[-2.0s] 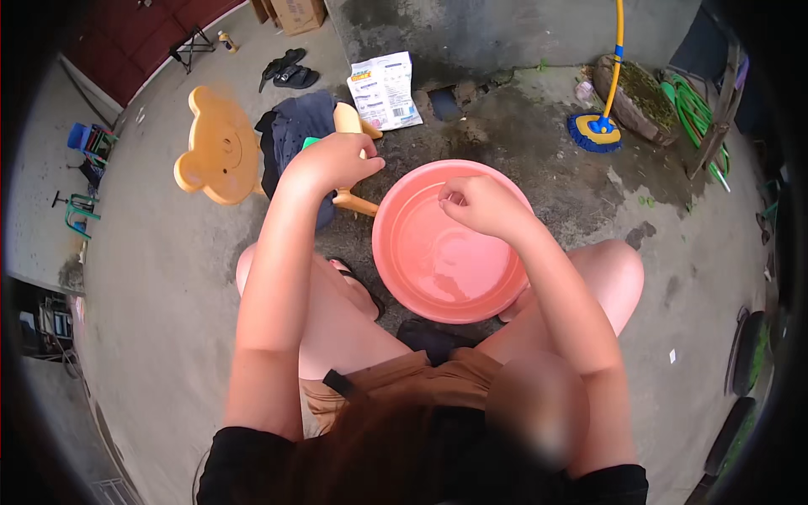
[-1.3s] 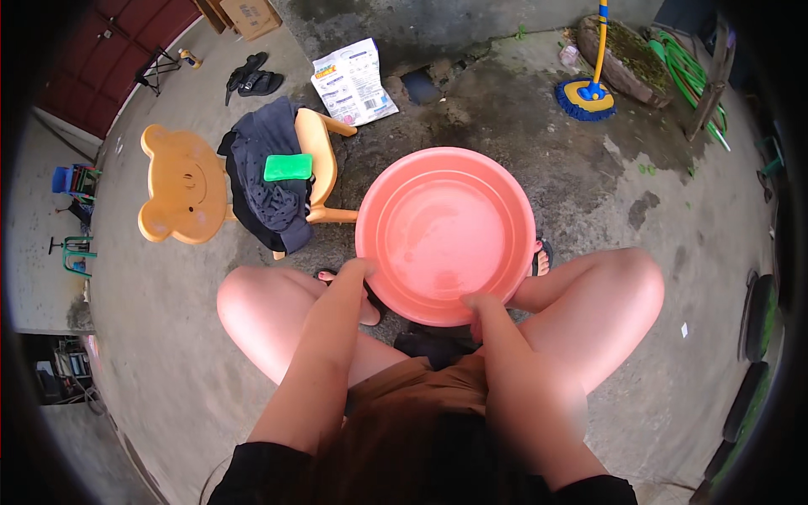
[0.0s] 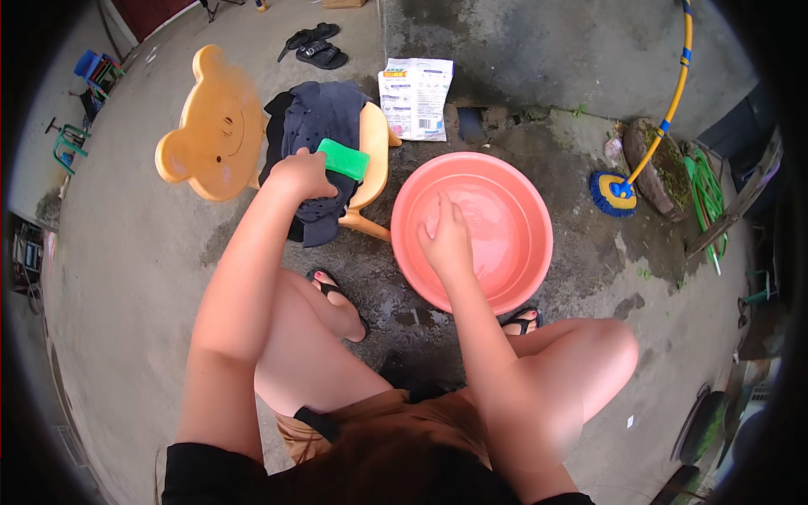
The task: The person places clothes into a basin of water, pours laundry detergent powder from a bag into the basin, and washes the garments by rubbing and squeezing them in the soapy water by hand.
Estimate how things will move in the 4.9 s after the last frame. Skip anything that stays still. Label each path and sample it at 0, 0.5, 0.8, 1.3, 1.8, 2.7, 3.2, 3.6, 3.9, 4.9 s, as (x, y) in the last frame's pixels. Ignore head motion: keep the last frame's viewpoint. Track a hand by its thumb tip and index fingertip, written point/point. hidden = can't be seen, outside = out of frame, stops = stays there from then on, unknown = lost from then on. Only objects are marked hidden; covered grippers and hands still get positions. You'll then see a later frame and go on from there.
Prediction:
green soap bar: (343, 159) (337, 158) (357, 140) (368, 178) (328, 145) stops
dark gray dotted garment: (321, 145) (319, 138) (322, 139) (333, 62) (434, 110) (524, 191) (492, 250) (492, 241) (479, 255) (553, 225)
left hand: (330, 196)/(316, 166) (332, 214)/(322, 181) (320, 176)/(314, 169) (321, 61)/(336, 58) (428, 90)/(425, 102) (506, 171)/(500, 169) (462, 235)/(453, 228) (431, 286)/(424, 282) (425, 294)/(418, 291) (438, 251)/(441, 263)
right hand: (422, 225)/(443, 190) (349, 180)/(360, 149) (362, 163)/(382, 147) (368, 196)/(382, 191) (337, 160)/(354, 121) (559, 194)/(550, 214) (513, 237)/(516, 235) (469, 282)/(471, 267) (450, 295)/(454, 285) (578, 164)/(559, 175)

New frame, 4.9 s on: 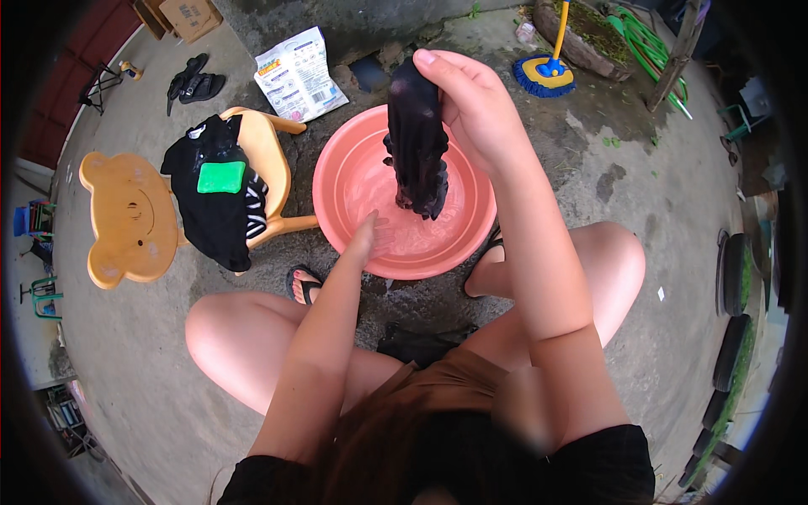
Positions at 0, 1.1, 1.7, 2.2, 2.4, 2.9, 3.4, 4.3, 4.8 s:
pink plastic basin: (405, 192) (405, 192) (405, 192) (403, 193) (410, 191) (440, 174) (427, 150) (425, 142) (420, 137)
dark gray dotted garment: (417, 141) (395, 176) (396, 195) (407, 184) (421, 189) (441, 182) (421, 169) stops
left hand: (375, 212)/(387, 220) (402, 220)/(388, 196) (403, 211)/(392, 220) (424, 225)/(406, 196) (438, 230)/(430, 202) (459, 211)/(454, 183) (439, 198)/(426, 175) (434, 197)/(418, 178) (431, 196)/(415, 178)
right hand: (419, 57)/(406, 81) (413, 235)/(413, 210) (440, 168)/(447, 166) (494, 190)/(489, 213) (501, 192)/(495, 216) (537, 163)/(525, 177) (509, 123)/(501, 140) (498, 113)/(490, 131) (487, 108)/(483, 129)

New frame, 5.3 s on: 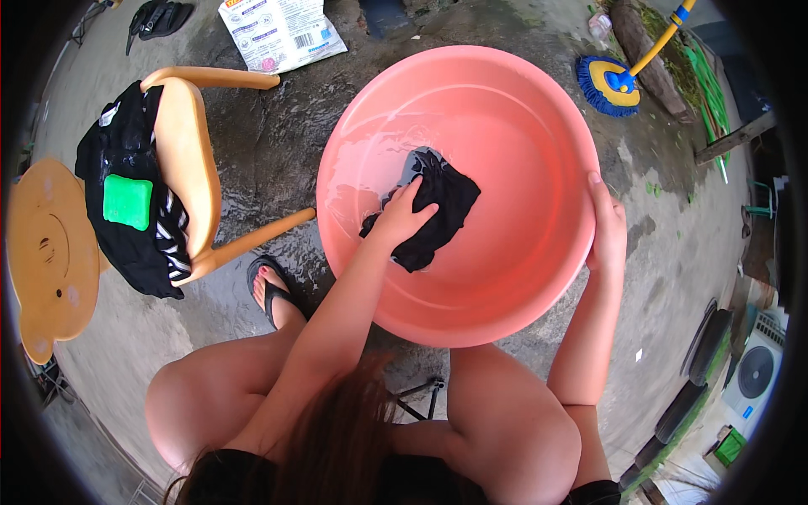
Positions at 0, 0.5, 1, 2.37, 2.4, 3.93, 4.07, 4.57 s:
pink plastic basin: (458, 196) (465, 193) (438, 193) (396, 192) (395, 192) (391, 203) stops
dark gray dotted garment: (427, 208) (375, 206) stops
white laundry detergent bag: (280, 29) (280, 29) (280, 29) (274, 2) (269, 0) (589, 205) (582, 206) (513, 197)
left hand: (431, 208)/(419, 178) (356, 168)/(344, 164) (343, 93)/(316, 78) (309, 27)/(310, 29) (303, 24)/(304, 26) (341, 183)/(363, 173) (359, 188)/(381, 184) (373, 204)/(391, 200)
right hand: (594, 173)/(569, 186) (591, 181)/(580, 198) (543, 198)/(535, 214) (510, 206)/(514, 211) (510, 205)/(514, 211) (592, 248)/(597, 231) (605, 252)/(611, 235) (587, 247)/(596, 228)

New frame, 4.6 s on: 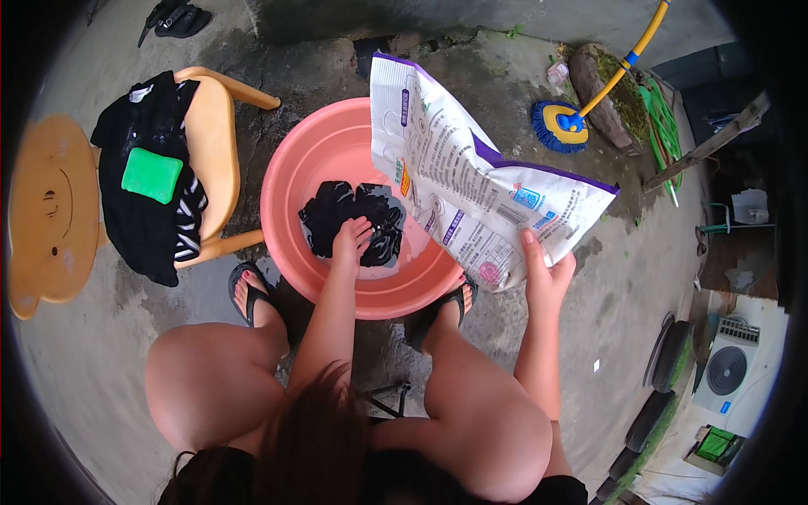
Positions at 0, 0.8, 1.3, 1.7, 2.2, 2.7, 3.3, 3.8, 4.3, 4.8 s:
white laundry detergent bag: (473, 183) (473, 193) (483, 187) (490, 185) (500, 185) (487, 188) (480, 192) (475, 191) (471, 196) (461, 198)
left hand: (350, 218)/(364, 218) (350, 224)/(364, 223) (381, 210)/(404, 216) (414, 216)/(425, 207) (415, 211)/(423, 203) (401, 213)/(410, 200) (385, 211)/(395, 196) (366, 203)/(389, 193) (348, 220)/(372, 203) (353, 239)/(373, 220)
right hand: (528, 234)/(535, 224) (533, 231)/(538, 222) (548, 232)/(547, 222) (558, 238)/(555, 229) (563, 242)/(558, 231) (545, 234)/(539, 225) (528, 230)/(518, 221) (525, 228)/(514, 218) stops

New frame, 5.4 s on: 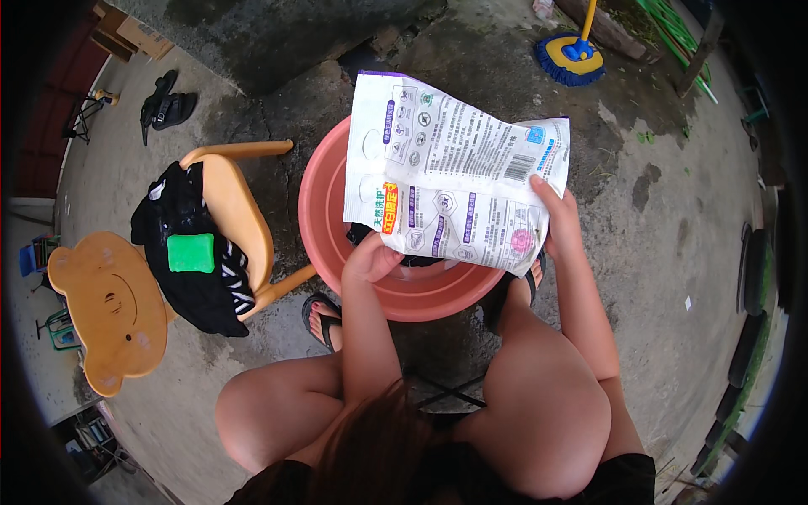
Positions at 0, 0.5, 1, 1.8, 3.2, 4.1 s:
dark gray dotted garment: (366, 237) (366, 237) (366, 237) (366, 237) (411, 217) (387, 218)
white laundry detergent bag: (453, 174) (454, 178) (457, 175) (481, 174) (579, 181) hidden
left hand: (387, 229)/(403, 217) (399, 231)/(415, 224) (393, 236)/(409, 223) (408, 229)/(423, 229) (420, 244)/(412, 223) (410, 256)/(403, 239)
right hand: (535, 179)/(526, 174) (536, 179)/(530, 171) (540, 180)/(534, 172) (564, 185)/(555, 176) (625, 220)/(613, 208) unknown

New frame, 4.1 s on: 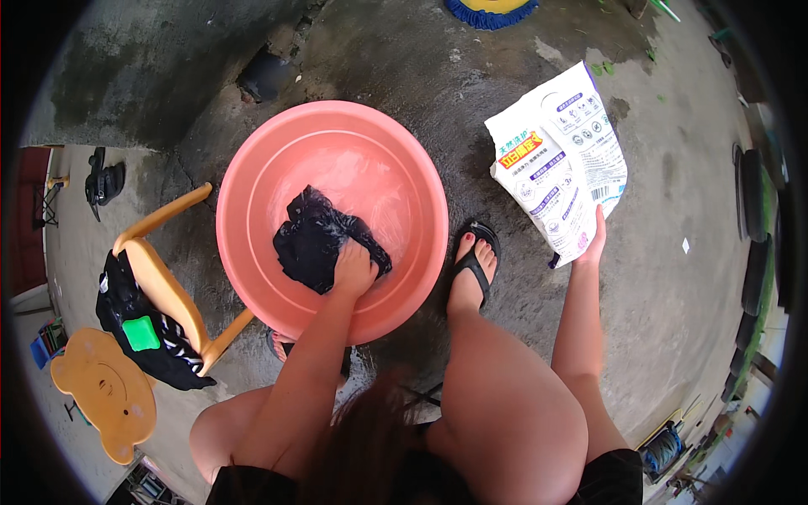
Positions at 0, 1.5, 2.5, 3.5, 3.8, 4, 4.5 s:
dark gray dotted garment: (326, 242) (337, 242) (315, 258) (288, 270) (296, 264) (309, 260) (373, 256)
white laundry detergent bag: hidden (565, 201) (422, 46) (214, 161) (202, 156) stops
left hand: (372, 264)/(360, 247) (362, 247)/(356, 239) (376, 234)/(373, 234) (358, 228)/(358, 230) (319, 225)/(320, 218) (314, 229)/(304, 225) (362, 230)/(366, 232)

